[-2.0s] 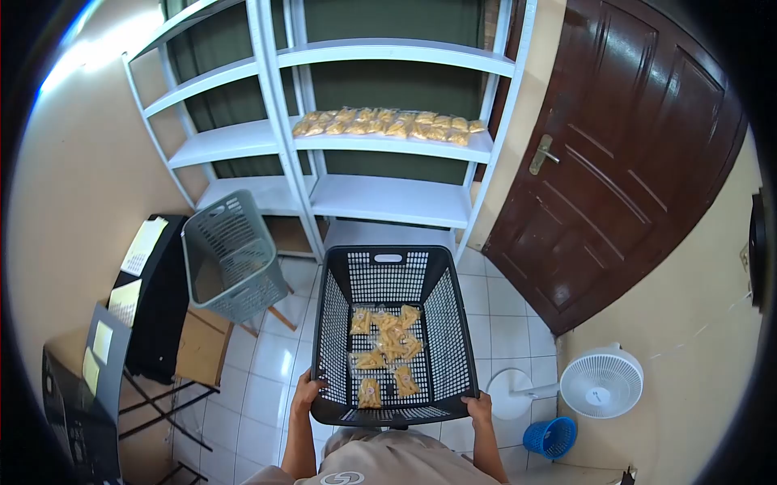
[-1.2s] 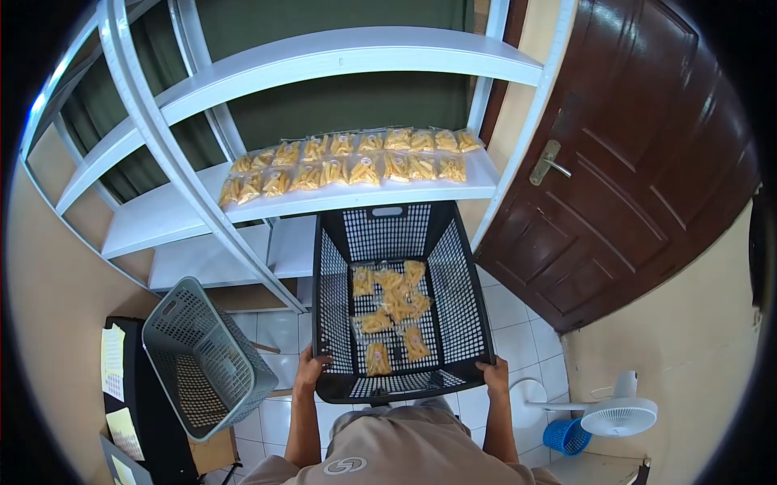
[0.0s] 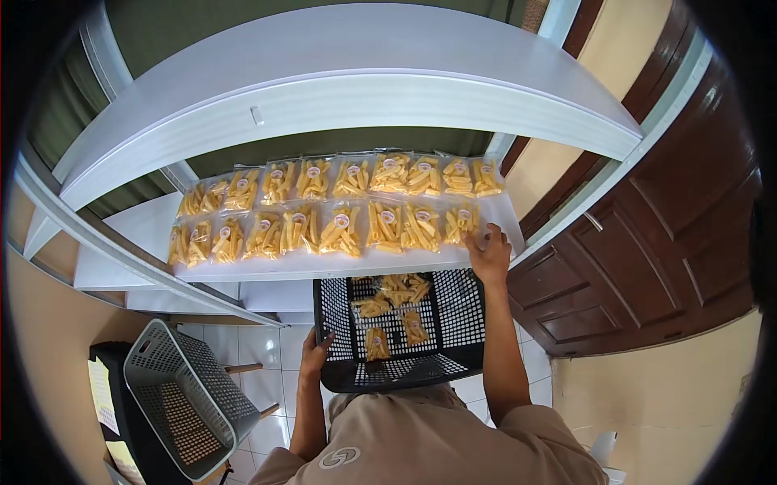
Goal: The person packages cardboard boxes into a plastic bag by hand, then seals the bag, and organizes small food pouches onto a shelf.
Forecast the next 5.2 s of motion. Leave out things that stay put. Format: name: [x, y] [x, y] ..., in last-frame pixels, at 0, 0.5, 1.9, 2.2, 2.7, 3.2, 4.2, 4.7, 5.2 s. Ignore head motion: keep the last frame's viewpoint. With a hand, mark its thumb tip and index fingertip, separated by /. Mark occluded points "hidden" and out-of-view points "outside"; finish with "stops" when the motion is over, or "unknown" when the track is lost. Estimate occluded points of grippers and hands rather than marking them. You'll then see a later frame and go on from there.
clear pouch of yellow snacks: [461, 224] [458, 298] [415, 316] [415, 316] hidden hidden hidden hidden hidden
clear pouch of yellow snacks: [420, 228] [420, 228] [420, 284] [445, 326] [428, 326] [421, 328] hidden hidden hidden
clear pouch of yellow snacks: [384, 227] [384, 227] [384, 227] [395, 229] [398, 245] [403, 319] [428, 324] [424, 325] [422, 330]
clear pouch of yellow snacks: [376, 343] [376, 343] [376, 343] [376, 343] [376, 343] [378, 345] [381, 352] [394, 337] [392, 351]
left hand: [333, 337]/[327, 323] [325, 319]/[318, 312] [376, 243]/[371, 233] [400, 244]/[394, 220] [400, 262]/[392, 227] [410, 321]/[397, 284] [387, 351]/[379, 333] [400, 328]/[387, 305] [392, 353]/[398, 338]
right hand: [470, 237]/[489, 228] [478, 314]/[480, 301] [437, 306]/[438, 314] [456, 341]/[458, 345] [440, 332]/[444, 332] [420, 300]/[415, 299] [432, 330]/[438, 315] [424, 324]/[431, 315] [447, 257]/[446, 260]

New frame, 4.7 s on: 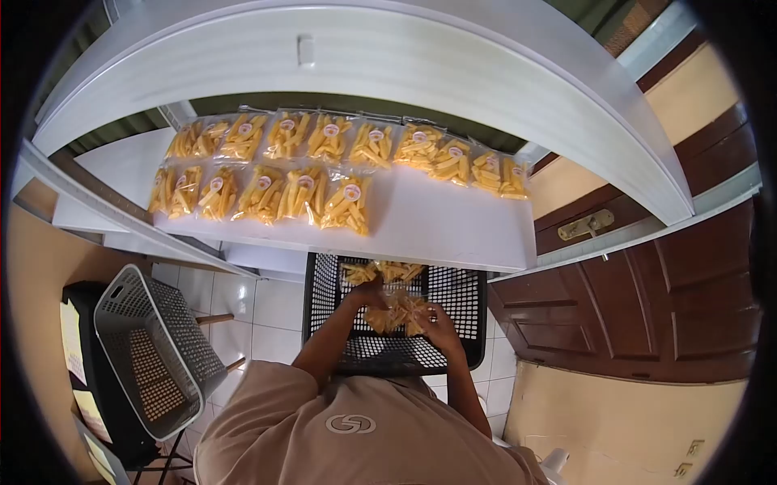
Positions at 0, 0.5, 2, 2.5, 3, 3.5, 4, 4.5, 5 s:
clear pouch of yellow snacks: [347, 204] [347, 204] [375, 215] [379, 326] hidden hidden hidden hidden hidden
clear pouch of yellow snacks: [302, 194] [302, 194] [302, 194] [302, 194] [302, 194] [324, 201] [358, 229] [386, 258] [389, 316]
clear pouch of yellow snacks: [260, 194] [260, 194] [260, 194] [260, 194] [260, 194] [280, 199] [317, 216] [313, 237] [359, 294]
clear pouch of yellow snacks: [486, 171] [486, 171] [486, 171] [487, 184] [486, 216] [404, 329] hidden hidden hidden
clear pouch of yellow snacks: [379, 318] [376, 335] [352, 324] hidden hidden hidden hidden hidden hidden
left hand: [387, 311]/[376, 282] [376, 338]/[385, 322] [377, 236]/[373, 207] [382, 338]/[385, 318] [327, 261]/[325, 244] [331, 220]/[320, 189] [316, 216]/[289, 193] [312, 244]/[300, 228] [356, 301]/[351, 277]
right hand: [416, 316]/[424, 307] [463, 259]/[459, 260] [451, 306]/[450, 294] [473, 204]/[501, 187] [487, 240]/[499, 216] [419, 341]/[415, 320] [386, 282]/[383, 280] [382, 288]/[372, 291] [391, 326]/[403, 333]

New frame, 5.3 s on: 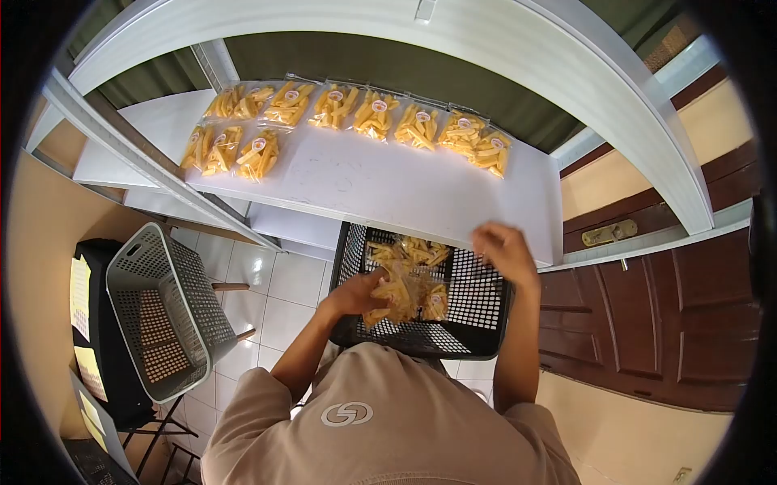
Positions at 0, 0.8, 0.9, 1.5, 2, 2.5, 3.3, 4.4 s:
clear pouch of yellow snacks: [257, 155] [257, 155] [257, 155] [257, 155] [257, 155] [257, 155] [262, 154] [429, 293]
clear pouch of yellow snacks: [490, 153] [472, 219] [423, 268] [393, 292] hidden hidden hidden hidden
clear pouch of yellow snacks: [461, 132] [461, 132] [461, 132] [463, 131] [391, 243] [385, 289] hidden hidden
clear pouch of yellow snacks: [416, 127] [416, 127] [416, 127] [416, 127] [416, 127] [417, 127] [429, 289] hidden
left hand: [391, 304]/[387, 277] [401, 270]/[408, 253] [414, 260]/[417, 235] [390, 305]/[382, 279] [393, 247]/[387, 223] [391, 302]/[390, 266] [270, 169]/[262, 151] [333, 241]/[335, 229]
right hand: [473, 236]/[472, 239] [482, 232]/[484, 211] [442, 271]/[444, 247] [465, 146]/[476, 161] [430, 256]/[430, 254] [431, 130]/[451, 141] [449, 293]/[457, 293] [424, 292]/[433, 276]

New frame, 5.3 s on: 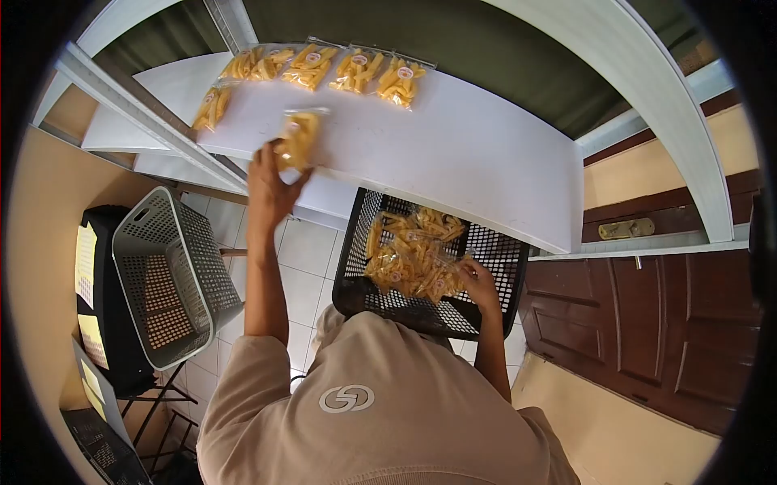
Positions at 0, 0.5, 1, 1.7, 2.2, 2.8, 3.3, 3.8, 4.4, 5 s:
clear pouch of yellow snacks: [297, 139] [446, 261] [447, 287] hidden hidden hidden hidden hidden hidden hidden
clear pouch of yellow snacks: [212, 108] [212, 108] [217, 101] [461, 238] [448, 280] hidden hidden hidden hidden hidden
clear pouch of yellow snacks: [399, 82] [399, 82] [399, 82] [399, 82] [401, 78] [486, 243] [449, 278] hidden hidden hidden
clear pouch of yellow snacks: [356, 70] [356, 70] [356, 70] [356, 70] [356, 70] [356, 70] [362, 70] [476, 229] [447, 278] hidden
clear pouch of yellow snacks: [308, 65] [308, 65] [308, 65] [308, 65] [308, 65] [308, 65] [308, 65] [308, 65] [311, 63] [467, 248]
left hand: [310, 171]/[286, 139] [404, 273]/[401, 246] [232, 105]/[209, 92] [429, 272]/[432, 244] [409, 103]/[407, 87] [468, 295]/[487, 276] [373, 92]/[369, 74] [452, 286]/[472, 270] [322, 84]/[317, 63] [438, 292]/[467, 268]
right hand: [456, 268]/[459, 264] [438, 266]/[441, 249] [451, 280]/[466, 263] [444, 245]/[448, 233] [441, 288]/[464, 265] [490, 253]/[479, 244] [456, 288]/[471, 276] [489, 245]/[466, 234] [441, 288]/[453, 284] [470, 245]/[467, 236]

